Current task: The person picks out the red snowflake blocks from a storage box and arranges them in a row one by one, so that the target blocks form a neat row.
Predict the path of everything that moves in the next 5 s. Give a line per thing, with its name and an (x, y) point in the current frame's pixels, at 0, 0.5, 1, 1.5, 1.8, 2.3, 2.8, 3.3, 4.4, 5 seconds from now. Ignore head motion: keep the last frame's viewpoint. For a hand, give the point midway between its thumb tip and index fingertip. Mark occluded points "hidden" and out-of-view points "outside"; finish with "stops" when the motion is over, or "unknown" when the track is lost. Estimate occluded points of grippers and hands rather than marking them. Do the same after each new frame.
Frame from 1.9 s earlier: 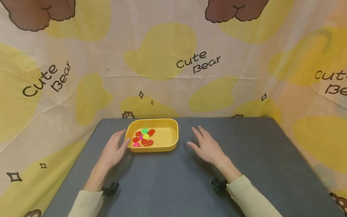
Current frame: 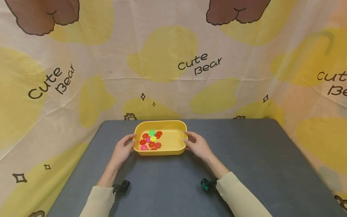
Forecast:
yellow plastic storage box: (160, 138) (173, 141) (184, 144) (190, 147) stops
left hand: (134, 138) (146, 141) (157, 144) (162, 148) stops
right hand: (182, 137) (195, 141) (208, 145) (214, 148) (215, 149) (218, 145) (210, 136) (195, 137) (184, 140) (181, 144)

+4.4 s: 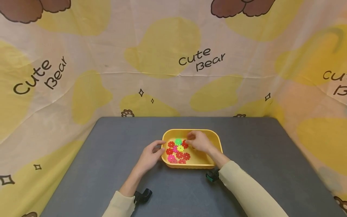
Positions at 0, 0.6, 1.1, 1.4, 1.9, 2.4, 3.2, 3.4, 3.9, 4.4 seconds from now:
red snowflake block: (185, 142) (185, 142) (185, 142) (186, 143) (186, 143) (185, 144) (184, 140) (186, 140) (196, 139) (209, 136)
right hand: (184, 140) (181, 143) (180, 146) (181, 147) (181, 146) (182, 146) (183, 141) (184, 140) (194, 139) (208, 136)

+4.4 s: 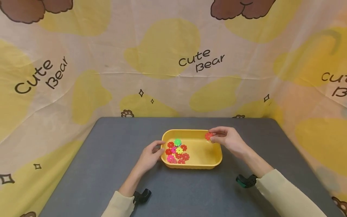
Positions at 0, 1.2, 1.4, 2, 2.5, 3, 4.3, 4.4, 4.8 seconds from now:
red snowflake block: (209, 136) (226, 136) (227, 138) (224, 140) stops
right hand: (207, 136) (226, 136) (225, 138) (222, 141) (224, 140) (224, 134) (192, 139) (190, 140) (185, 144)

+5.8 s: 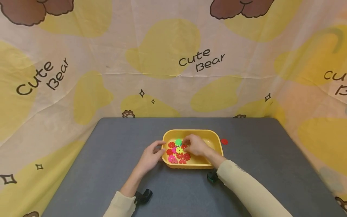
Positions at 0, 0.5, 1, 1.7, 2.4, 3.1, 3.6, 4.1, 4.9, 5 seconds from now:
red snowflake block: (184, 147) (184, 146) (185, 146) (189, 144) (196, 140) (216, 132) (227, 131) (232, 135) (232, 141) (232, 141)
right hand: (181, 148) (181, 148) (182, 147) (186, 145) (193, 141) (213, 132) (225, 130) (230, 135) (230, 141) (229, 141)

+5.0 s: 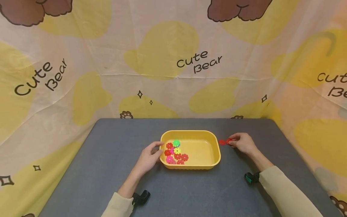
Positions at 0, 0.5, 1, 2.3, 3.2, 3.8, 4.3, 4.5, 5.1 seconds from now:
right hand: (227, 142) (228, 141) (226, 133) (192, 145) (181, 156) (181, 158) (181, 157) (181, 156) (182, 152)

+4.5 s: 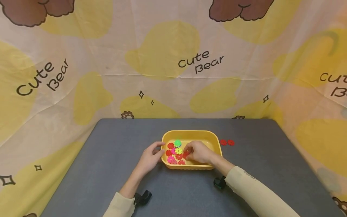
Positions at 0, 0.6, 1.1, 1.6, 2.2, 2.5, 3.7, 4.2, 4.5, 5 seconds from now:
red snowflake block: (185, 155) (186, 151) (192, 148) (201, 147) (213, 141) (219, 138) (238, 137) (239, 141) stops
right hand: (183, 157) (184, 152) (190, 150) (199, 148) (212, 142) (217, 138) (236, 137) (237, 140) stops

